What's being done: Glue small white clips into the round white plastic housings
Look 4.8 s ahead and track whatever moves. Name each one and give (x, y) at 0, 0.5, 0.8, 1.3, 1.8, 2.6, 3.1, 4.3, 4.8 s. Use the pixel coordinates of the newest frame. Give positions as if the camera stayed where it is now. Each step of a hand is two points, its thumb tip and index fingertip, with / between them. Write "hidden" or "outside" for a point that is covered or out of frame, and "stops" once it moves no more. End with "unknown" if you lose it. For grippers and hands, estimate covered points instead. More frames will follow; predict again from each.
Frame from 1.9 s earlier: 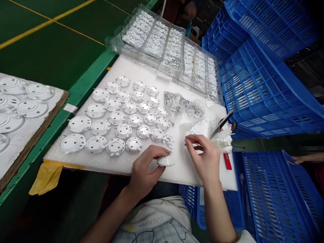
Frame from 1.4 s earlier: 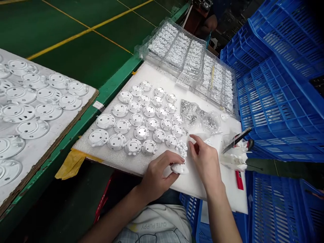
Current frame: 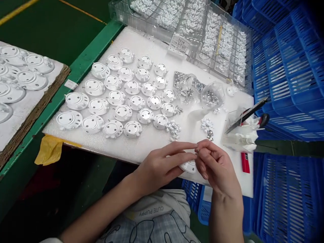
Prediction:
thin metal rod tool: (266, 147) (266, 147) (266, 147) (266, 147) (266, 147) (266, 147) (266, 147) (265, 144) (261, 141)
left hand: (183, 161)/(199, 162) (185, 161)/(202, 157) (188, 163)/(203, 152) (185, 160)/(202, 150) (186, 161)/(201, 151) (186, 164)/(200, 153) (186, 162)/(202, 154) (181, 162)/(197, 155) (184, 163)/(199, 155)
right hand: (198, 147)/(194, 152) (199, 150)/(197, 153) (197, 149)/(197, 150) (197, 151)/(196, 147) (196, 150)/(197, 150) (196, 152)/(195, 151) (197, 154)/(195, 149) (261, 148)/(271, 146) (265, 139)/(265, 147)

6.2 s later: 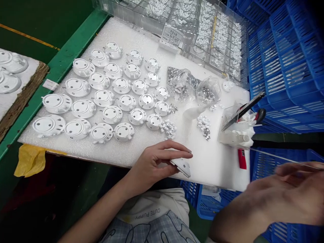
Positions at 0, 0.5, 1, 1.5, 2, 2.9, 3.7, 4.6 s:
round white plastic housing: (181, 166) (182, 165) (183, 163) (189, 169) (181, 158) (179, 154) (178, 154) (180, 162)
small white clip: hidden hidden (192, 149) (197, 145) (191, 164) hidden hidden hidden
thin metal rod tool: (260, 144) (266, 136) (266, 136) (266, 136) (266, 136) hidden hidden hidden
left hand: (178, 168)/(196, 157) (180, 166)/(196, 156) (184, 164)/(198, 154) (182, 166)/(198, 163) (182, 154)/(186, 156) (182, 154)/(184, 160) (183, 153)/(181, 159) (185, 161)/(184, 158)

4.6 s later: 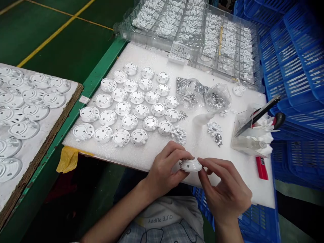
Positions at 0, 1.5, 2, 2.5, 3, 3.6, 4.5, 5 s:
round white plastic housing: (191, 165) (179, 158) (181, 160) (181, 162) (180, 163) (181, 162) (188, 170) (188, 173)
small white clip: hidden hidden (201, 160) (189, 162) (188, 163) (188, 161) (192, 164) (192, 166)
left hand: (195, 165)/(194, 161) (182, 158)/(182, 156) (184, 160)/(185, 160) (185, 161)/(187, 160) (183, 162)/(186, 159) (183, 162)/(187, 161) (193, 187)/(196, 165) (193, 190)/(193, 169)
right hand: (199, 166)/(197, 161) (196, 153)/(195, 152) (196, 159)/(198, 160) (189, 162)/(188, 162) (187, 162)/(186, 160) (190, 168)/(191, 166) (196, 165)/(192, 167) (194, 167)/(195, 168)

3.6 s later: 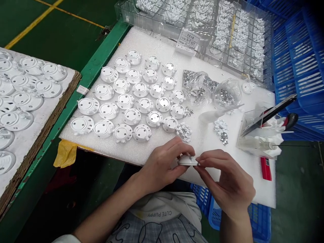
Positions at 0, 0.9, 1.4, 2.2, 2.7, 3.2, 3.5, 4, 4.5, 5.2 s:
round white plastic housing: (187, 161) (195, 170) (196, 173) (194, 173) (195, 173) (188, 164) (186, 165) (187, 168) (188, 161) (191, 161)
small white clip: (194, 160) (199, 164) (199, 166) hidden hidden hidden hidden hidden hidden hidden
translucent glue squeeze bottle: (209, 117) (209, 117) (209, 117) (209, 117) (209, 117) (209, 117) (215, 130) (216, 140) (263, 148) (245, 159)
left hand: (189, 161)/(194, 160) (201, 188)/(204, 166) (202, 191)/(202, 169) (200, 192)/(201, 168) (200, 189)/(190, 161) (188, 165)/(183, 152) (188, 163)/(181, 150) (189, 169)/(183, 154) (185, 152)/(183, 153) (188, 150)/(186, 155)
right hand: (196, 167)/(199, 167) (203, 165)/(201, 168) (201, 167)/(205, 168) (198, 165)/(203, 169) (209, 152)/(211, 150) (212, 120)/(220, 129) (216, 131)/(224, 142) (215, 142)/(222, 140) (275, 156)/(252, 147) (234, 145)/(242, 172)

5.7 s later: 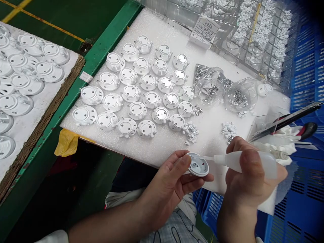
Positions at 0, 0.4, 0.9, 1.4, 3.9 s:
translucent glue squeeze bottle: (248, 163) (248, 163) (248, 163) (248, 163) (215, 124)
right hand: (243, 149)/(247, 178) (243, 149)/(245, 177) (242, 149)/(243, 175) (242, 148)/(246, 176) (270, 163)/(249, 147)

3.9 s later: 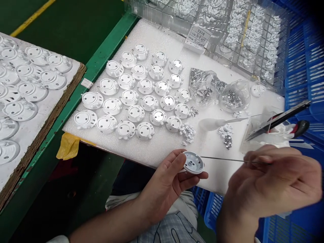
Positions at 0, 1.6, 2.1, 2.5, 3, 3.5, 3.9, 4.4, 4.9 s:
round white plastic housing: (192, 163) (192, 162) (193, 162) (193, 162) (187, 154) (188, 158) stops
left hand: (191, 151)/(187, 155) (193, 152)/(187, 154) (195, 154)/(189, 154) (194, 154)/(189, 155) (194, 155)/(190, 148) (193, 159)/(191, 155) stops

